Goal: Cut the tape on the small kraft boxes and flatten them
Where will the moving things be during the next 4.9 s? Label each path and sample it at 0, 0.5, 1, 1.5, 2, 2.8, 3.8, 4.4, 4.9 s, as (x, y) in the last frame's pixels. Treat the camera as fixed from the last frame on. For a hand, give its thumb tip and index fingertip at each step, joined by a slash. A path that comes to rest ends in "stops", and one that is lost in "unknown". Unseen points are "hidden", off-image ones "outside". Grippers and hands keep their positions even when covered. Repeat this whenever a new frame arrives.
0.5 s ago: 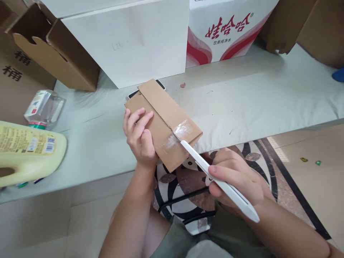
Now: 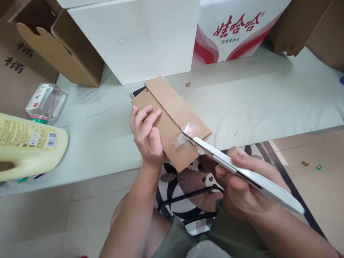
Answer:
small kraft cardboard box: (171, 123) (168, 122) (167, 122) (172, 123) (173, 122) (159, 118) (165, 118) (159, 139) (140, 120)
white utility knife: (245, 174) (256, 156) (243, 178) (261, 195) (283, 176) (207, 121) (217, 135) stops
left hand: (149, 128)/(161, 112) (148, 127)/(160, 112) (151, 127)/(161, 112) (151, 129)/(162, 113) (150, 128)/(162, 112) (110, 129)/(127, 124) (108, 130)/(120, 129) unknown
right hand: (221, 179)/(220, 156) (233, 163)/(219, 139) (204, 157)/(194, 148) (208, 163)/(198, 154) (252, 165)/(263, 148) (200, 137)/(194, 131) (192, 135)/(196, 125) (220, 125)/(208, 129) (206, 125)/(209, 122)

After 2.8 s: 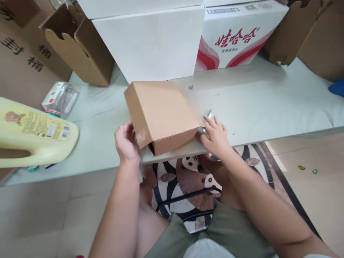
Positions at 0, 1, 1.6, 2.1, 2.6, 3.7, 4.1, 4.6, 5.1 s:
small kraft cardboard box: (163, 117) (169, 118) (162, 138) (146, 119) (154, 115) (239, 69) (278, 48) stops
small kraft cardboard box: (81, 50) (81, 50) (81, 50) (81, 50) (81, 50) (81, 50) (81, 50) (81, 50) (63, 78)
white utility knife: (207, 120) (217, 134) stops
left hand: (123, 122)/(136, 120) (120, 123)/(130, 124) unknown
right hand: (201, 135)/(195, 129) (195, 131)/(198, 123) (220, 122)/(208, 127) (207, 123)/(210, 121) (206, 129)/(208, 137) (323, 73)/(335, 61) (251, 117)/(251, 112) (160, 120)/(158, 115) (58, 83)/(45, 66)

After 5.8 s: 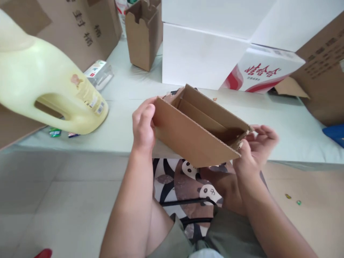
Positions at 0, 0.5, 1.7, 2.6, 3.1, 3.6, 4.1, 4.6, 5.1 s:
small kraft cardboard box: (200, 128) (202, 126) (203, 131) (186, 118) (201, 106) (209, 104) (220, 122) (211, 120) (210, 120)
left hand: (148, 98)/(154, 104) (163, 94)/(171, 101) (185, 107)/(190, 104) (159, 100)/(160, 97) (179, 103)/(183, 113) (184, 110)/(188, 116) (207, 134)/(204, 127) (198, 116)/(197, 105) (208, 126)/(215, 114)
right hand: (242, 139)/(255, 129) (237, 131)/(234, 130) (240, 141)/(234, 138) (226, 145)/(212, 132) (224, 150)/(224, 126) (236, 147)/(234, 127) (250, 144)/(252, 129) (234, 144)/(231, 135) (244, 134)/(238, 136)

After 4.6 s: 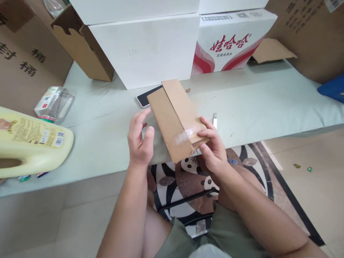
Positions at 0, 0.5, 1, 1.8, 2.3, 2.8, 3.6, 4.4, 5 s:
small kraft cardboard box: (178, 120) (179, 120) (179, 120) (185, 119) (195, 122) (196, 127) (190, 131) (194, 131) (193, 132)
white utility knife: (215, 122) (215, 122) (212, 127) (232, 151) (271, 140) (276, 136) (315, 155) (294, 152) (289, 157)
left hand: (154, 126)/(153, 111) (165, 135)/(172, 118) (165, 134)/(172, 118) (171, 131)/(176, 116) (195, 135)/(190, 123) (209, 106)/(203, 99) (210, 107)/(205, 117) (212, 109)/(210, 118) (212, 110)/(210, 118)
right hand: (200, 145)/(196, 136) (217, 128)/(212, 130) (217, 133)/(208, 126) (221, 164)/(213, 147) (252, 141)/(240, 130) (264, 132)/(244, 125) (277, 146)/(269, 149) (259, 146)/(272, 143) (258, 152)/(269, 152)

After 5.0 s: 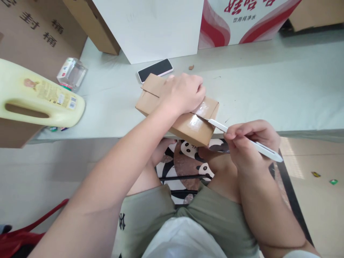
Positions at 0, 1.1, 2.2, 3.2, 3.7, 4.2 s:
small kraft cardboard box: (177, 110) (176, 111) (160, 120) (154, 114) (159, 127) (145, 146)
white utility knife: (242, 139) (227, 119) (214, 108) stops
left hand: (199, 88)/(198, 98) (200, 83)/(200, 91) (127, 116)/(126, 118) (131, 140)/(123, 133) (131, 155)/(124, 145) unknown
right hand: (229, 136)/(236, 136) (215, 123)/(220, 113) (195, 133)/(186, 118) (188, 122)/(190, 116) (204, 115)/(198, 122) (199, 122)/(194, 127)

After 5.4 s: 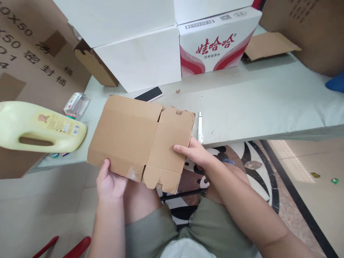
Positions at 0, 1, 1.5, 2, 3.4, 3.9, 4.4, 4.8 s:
small kraft cardboard box: (141, 143) (168, 121) (144, 141) (153, 137) (160, 128) (162, 123) (275, 84) (285, 26)
left hand: (109, 156)/(114, 153) (125, 123)/(138, 121) unknown
right hand: (172, 147)/(169, 141) (183, 142)/(187, 136) (176, 147)/(172, 145) unknown

